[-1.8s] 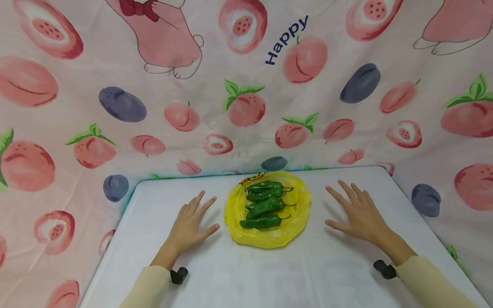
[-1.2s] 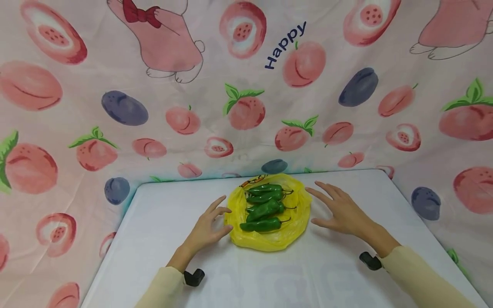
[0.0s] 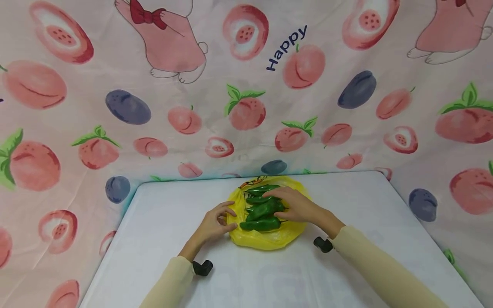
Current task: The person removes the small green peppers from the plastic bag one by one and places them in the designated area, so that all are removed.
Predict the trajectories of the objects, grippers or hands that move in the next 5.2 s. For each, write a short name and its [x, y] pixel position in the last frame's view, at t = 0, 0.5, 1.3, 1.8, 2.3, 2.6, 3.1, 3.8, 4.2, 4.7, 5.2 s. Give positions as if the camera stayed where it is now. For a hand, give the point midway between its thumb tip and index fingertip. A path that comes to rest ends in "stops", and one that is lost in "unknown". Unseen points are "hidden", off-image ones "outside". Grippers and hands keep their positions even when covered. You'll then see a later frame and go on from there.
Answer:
green pepper: [266, 209] [265, 209] [265, 209] [265, 208] [266, 202] [270, 197] [289, 190] [313, 184] [320, 183] [324, 187] [323, 189]
right hand: [270, 206] [266, 209] [268, 208] [269, 207] [272, 203] [278, 198] [296, 193] [318, 187] [326, 188] [329, 190] [327, 193]

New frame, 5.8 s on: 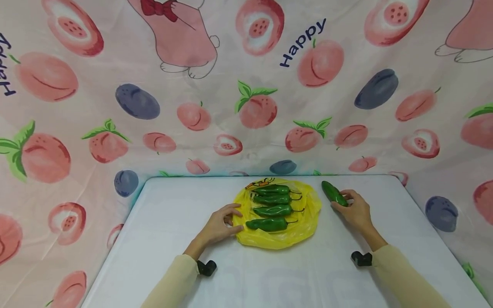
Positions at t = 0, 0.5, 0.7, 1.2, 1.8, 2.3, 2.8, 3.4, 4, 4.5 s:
right hand: [337, 198] [337, 198] [337, 198] [337, 198] [331, 193] [313, 193] [296, 199] [274, 212] [269, 221] [269, 224]

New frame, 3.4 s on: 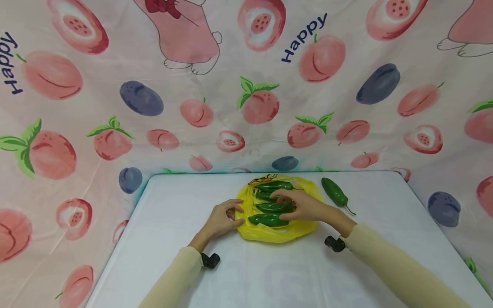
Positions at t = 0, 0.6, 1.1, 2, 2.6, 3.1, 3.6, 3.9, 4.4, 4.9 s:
green pepper: [269, 220] [269, 220] [269, 220] [270, 218] [269, 207] [273, 199] [284, 195] [293, 190] [316, 179] [330, 179]
right hand: [276, 208] [271, 217] [272, 220] [272, 218] [273, 207] [277, 201] [287, 195] [297, 190] [320, 180] [335, 179]

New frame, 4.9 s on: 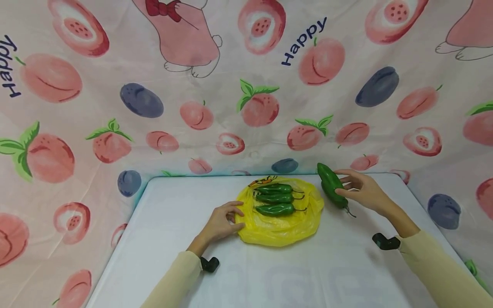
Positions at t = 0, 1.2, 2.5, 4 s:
green pepper: [330, 181] [348, 186] [351, 194] [348, 194]
right hand: [335, 181] [351, 184] [352, 191] [349, 192]

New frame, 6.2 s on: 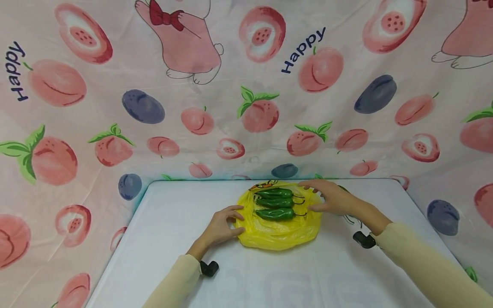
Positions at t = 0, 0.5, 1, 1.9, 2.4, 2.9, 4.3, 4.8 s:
slender green pepper: [276, 214] [276, 214] [276, 214] [275, 215] [275, 215] [276, 214] [280, 201] [293, 195]
right hand: [304, 196] [290, 202] [280, 210] [279, 218] [280, 218] [280, 217] [284, 207] [297, 200]

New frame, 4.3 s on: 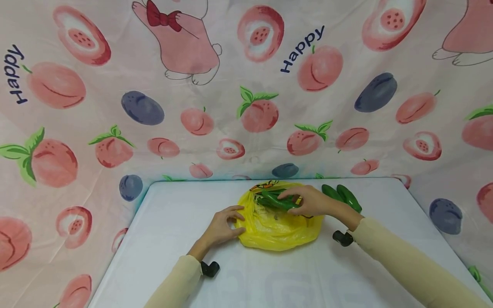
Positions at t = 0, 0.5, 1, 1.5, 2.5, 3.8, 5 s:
slender green pepper: [280, 201] [293, 195] [310, 188] [327, 183] [349, 181] [367, 194] [365, 200]
right hand: [284, 207] [298, 200] [314, 193] [330, 188] [353, 185] [367, 195] [364, 200]

